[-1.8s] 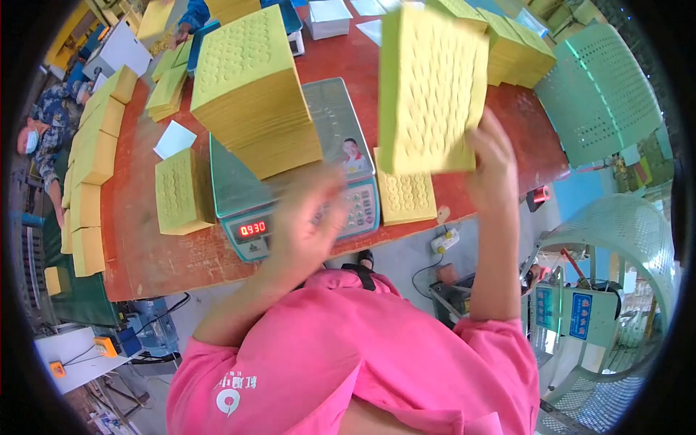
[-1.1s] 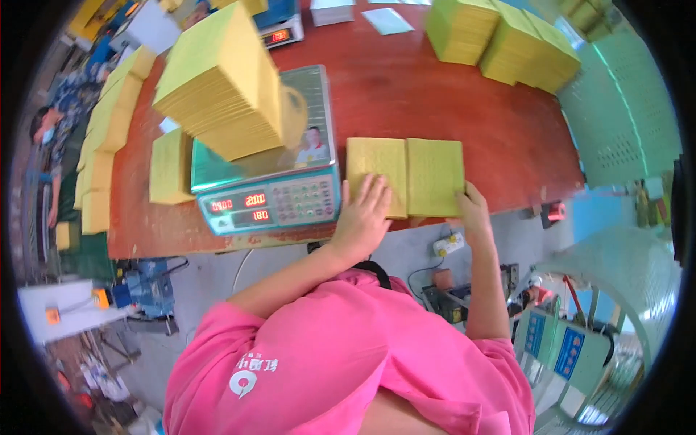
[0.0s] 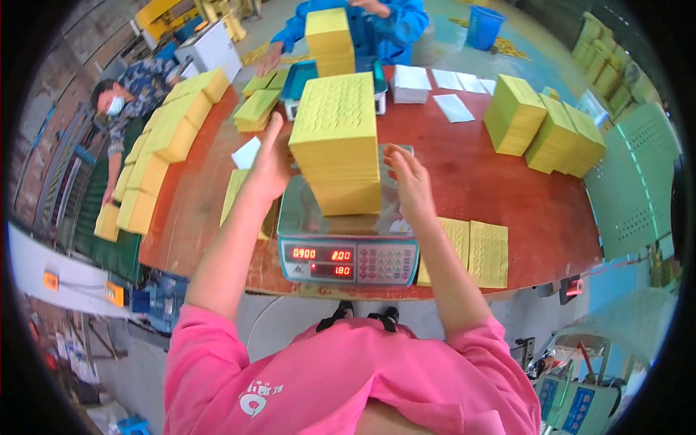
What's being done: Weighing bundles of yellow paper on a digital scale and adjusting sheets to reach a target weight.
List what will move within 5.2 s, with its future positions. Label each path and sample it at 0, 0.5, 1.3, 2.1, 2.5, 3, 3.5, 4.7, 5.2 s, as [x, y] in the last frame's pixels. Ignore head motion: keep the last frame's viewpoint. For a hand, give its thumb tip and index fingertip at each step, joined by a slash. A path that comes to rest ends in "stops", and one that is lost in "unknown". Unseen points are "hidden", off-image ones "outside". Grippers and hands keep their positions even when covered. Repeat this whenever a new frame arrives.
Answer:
tall stack of yellow paper: [337, 141] [377, 174] [450, 165] [466, 120] [477, 114] [478, 114] [488, 118] [479, 113] [499, 112]
left hand: [280, 116]/[307, 123] [339, 152]/[357, 151] [441, 130]/[448, 143] [468, 101]/[464, 109] [477, 95]/[473, 101] [477, 149]/[460, 120] [481, 152]/[472, 124] [475, 150]/[473, 141] [495, 148]/[480, 126]
right hand: [395, 154]/[387, 150] [421, 203]/[419, 187] [482, 216]/[474, 209] [491, 149]/[487, 145] [486, 151]/[496, 140] [513, 68]/[512, 67] [516, 85]/[515, 88] [567, 160]/[583, 159] [573, 174]/[583, 173]

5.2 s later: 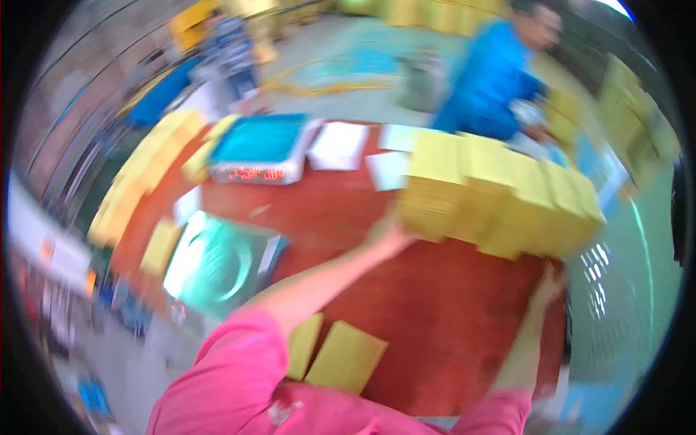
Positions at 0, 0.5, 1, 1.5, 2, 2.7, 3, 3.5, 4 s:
thick bundle of yellow paper: hidden [134, 181] [134, 181] [134, 181] [141, 178] [142, 192] [144, 206] [128, 291] [120, 290]
left hand: [419, 234]/[406, 203] [264, 307]/[270, 290] [118, 310]/[121, 302] [118, 259]/[120, 252] [145, 166]/[144, 162] [147, 181]/[149, 169] [144, 197]/[145, 186] [129, 290]/[125, 271] [124, 287]/[134, 280]
right hand: [551, 262]/[566, 260] [358, 312]/[351, 302] [142, 319]/[138, 316] [122, 272]/[120, 272] [129, 241]/[128, 239] [133, 248]/[133, 246] [133, 277]/[133, 277] [158, 329]/[163, 325] [118, 316]/[123, 305]

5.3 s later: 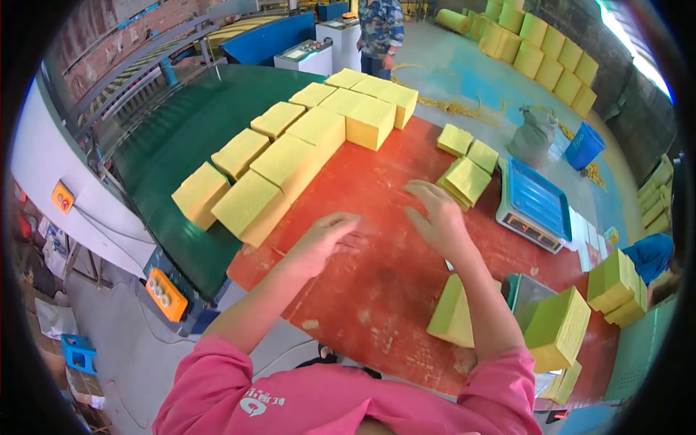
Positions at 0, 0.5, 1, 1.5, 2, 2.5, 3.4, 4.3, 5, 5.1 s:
thick bundle of yellow paper: [370, 122] [375, 127] [391, 158] [371, 243] [320, 310] [349, 335] [350, 349] [574, 330] [581, 303] [581, 303]
left hand: [353, 221]/[362, 223] [376, 113]/[361, 106] [402, 143]/[391, 139] [350, 260]/[370, 225] [310, 332]/[309, 317] [331, 344]/[328, 329] [326, 374]/[335, 348] [560, 332]/[561, 314] [599, 285]/[581, 279] [599, 285]/[581, 278]
right hand: [411, 213]/[410, 189] [386, 132]/[390, 123] [414, 126]/[418, 118] [379, 217]/[375, 223] [331, 309]/[347, 294] [362, 343]/[378, 333] [362, 359]/[373, 351] [591, 351]/[583, 328] [588, 323]/[582, 310] [588, 323]/[582, 310]

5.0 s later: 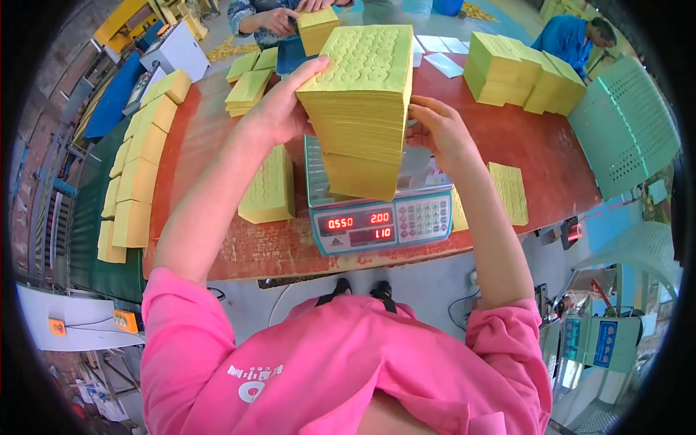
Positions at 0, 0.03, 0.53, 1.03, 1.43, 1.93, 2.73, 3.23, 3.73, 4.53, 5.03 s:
thick bundle of yellow paper: [362, 174] [362, 174] [362, 174] [362, 174] [383, 159] [383, 154] [381, 146] stops
thick bundle of yellow paper: [359, 92] [358, 92] [362, 95] [356, 98] [383, 83] [378, 77] [386, 108] [386, 108] [386, 108] [380, 72] [374, 74]
left hand: [323, 57]/[341, 72] [322, 57]/[340, 72] [329, 67]/[340, 82] [327, 99]/[332, 88] [344, 91]/[356, 87] [338, 87]/[350, 92] [290, 227]/[306, 219] [299, 227]/[315, 220] [309, 162]/[314, 146] [374, 84]/[372, 54] [367, 76]/[366, 53]
right hand: [412, 106]/[401, 101] [411, 107]/[401, 101] [413, 113]/[404, 108] [432, 116]/[423, 107] [417, 93]/[399, 90] [422, 95]/[400, 93] [487, 229]/[468, 222] [477, 230]/[458, 226] [451, 236]/[435, 230] [470, 220]/[455, 216] [463, 224]/[450, 221]

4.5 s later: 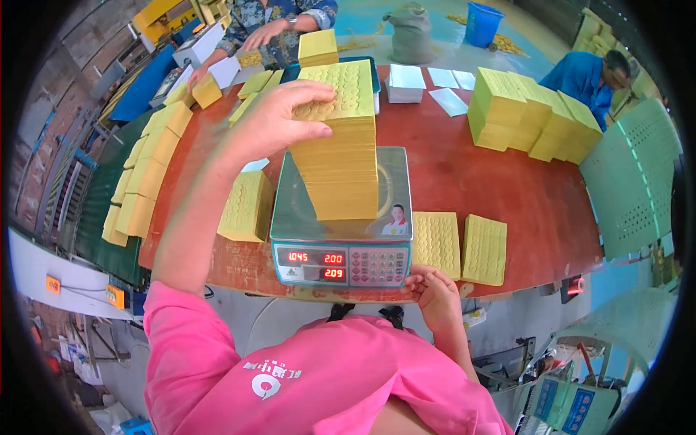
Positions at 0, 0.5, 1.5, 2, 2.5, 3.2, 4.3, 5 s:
thin sheaf of yellow paper: hidden hidden [389, 263] [532, 253] [538, 254] [551, 267] [501, 255] [497, 250]
left hand: [323, 133]/[329, 99] [317, 124]/[324, 99] [344, 312]/[355, 291] [442, 297]/[450, 282] [453, 261]/[452, 251] [466, 253]/[464, 220] [483, 264]/[477, 256] [433, 284]/[434, 274]
right hand: [427, 275]/[413, 269] [418, 279]/[404, 273] [395, 274]/[398, 240] [534, 266]/[537, 255] [536, 270]/[530, 259] [545, 283]/[539, 272] [517, 257]/[515, 247] [517, 252]/[521, 237]

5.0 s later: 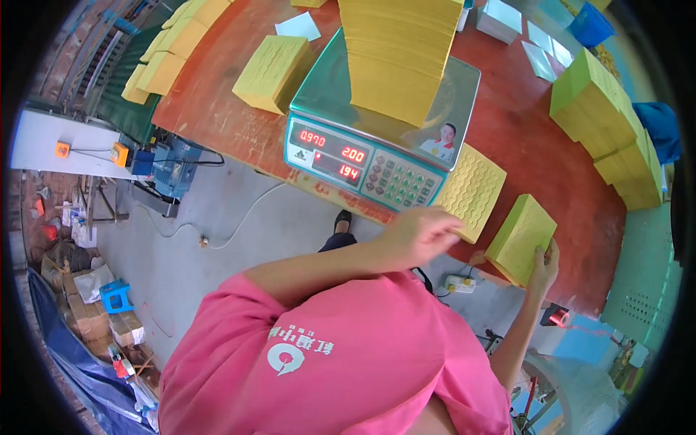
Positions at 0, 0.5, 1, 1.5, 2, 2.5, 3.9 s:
thin sheaf of yellow paper: hidden hidden outside outside [540, 261] [532, 241] [534, 240]
left hand: [451, 236]/[458, 225] [342, 32]/outside [407, 6]/outside [392, 16]/outside [455, 268]/[491, 232] [487, 258]/[496, 223] [390, 6]/outside
right hand: [540, 250]/[550, 238] [493, 200]/[498, 183] [442, 214]/[440, 202] [450, 204]/[441, 175] [538, 281]/[549, 264] [539, 255]/[547, 234] [491, 220]/[510, 199]

